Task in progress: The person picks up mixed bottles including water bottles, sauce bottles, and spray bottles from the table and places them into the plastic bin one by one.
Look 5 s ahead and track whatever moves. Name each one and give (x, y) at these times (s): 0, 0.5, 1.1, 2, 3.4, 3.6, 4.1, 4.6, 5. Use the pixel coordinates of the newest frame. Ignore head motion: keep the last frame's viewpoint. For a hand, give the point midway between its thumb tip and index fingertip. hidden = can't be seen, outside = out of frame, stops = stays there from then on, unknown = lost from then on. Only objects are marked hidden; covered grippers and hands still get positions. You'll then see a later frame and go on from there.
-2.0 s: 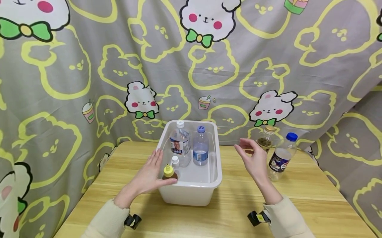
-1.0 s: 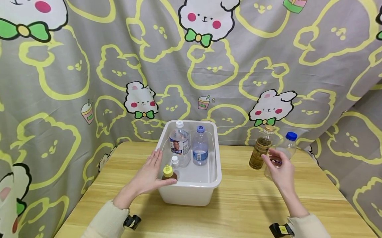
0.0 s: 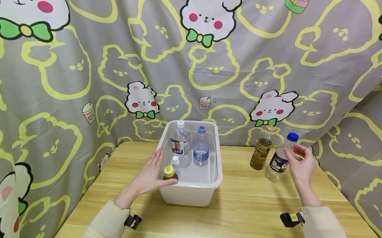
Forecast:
clear Pepsi bottle with blue cap and dark blue label: (281, 158) (281, 158) (281, 158) (281, 158) (274, 167) (272, 168) (265, 166) (259, 162) (255, 157)
right hand: (291, 147) (297, 142) (296, 139) (294, 138) (287, 146) (285, 146) (277, 144) (271, 139) (270, 133)

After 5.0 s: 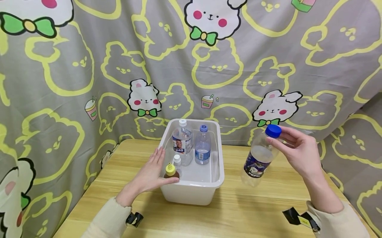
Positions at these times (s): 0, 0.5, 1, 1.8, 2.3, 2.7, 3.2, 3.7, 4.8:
clear Pepsi bottle with blue cap and dark blue label: (258, 157) (254, 145) (245, 135) (221, 135) (211, 138) (207, 143) (206, 147) (204, 151) (201, 155)
right hand: (274, 134) (272, 122) (260, 112) (230, 110) (218, 115) (210, 121) (208, 126) (205, 131) (200, 136)

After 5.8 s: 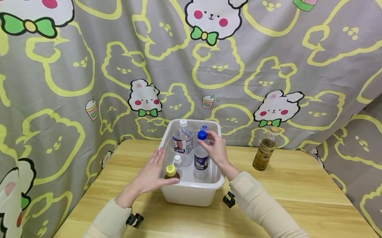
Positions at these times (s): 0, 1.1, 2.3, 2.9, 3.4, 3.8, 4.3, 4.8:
right hand: (201, 137) (201, 137) (215, 142) (230, 146) (246, 147) (257, 145) (269, 141) (276, 135)

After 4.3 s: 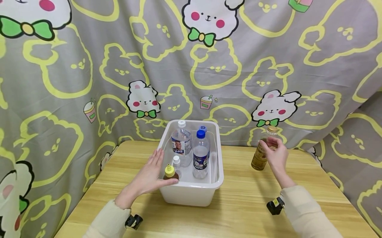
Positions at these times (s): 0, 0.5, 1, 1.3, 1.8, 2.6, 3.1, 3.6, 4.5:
bottle of amber liquid with gold cap: (263, 150) (263, 150) (263, 150) (263, 150) (263, 150) (263, 150) (263, 150) (262, 152) (258, 157)
right hand: (266, 140) (273, 135) (275, 132) (274, 131) (274, 132) (275, 132) (273, 132) (272, 132) (268, 137)

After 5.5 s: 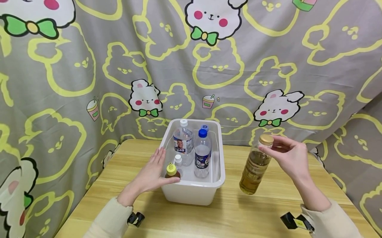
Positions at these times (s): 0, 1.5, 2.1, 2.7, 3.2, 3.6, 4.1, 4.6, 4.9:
bottle of amber liquid with gold cap: (255, 167) (226, 152) (212, 146) (207, 152) (204, 159) (203, 163) (202, 166) stops
right hand: (267, 143) (233, 119) (216, 116) (208, 126) (206, 137) (204, 143) (203, 149) (202, 151) (202, 152)

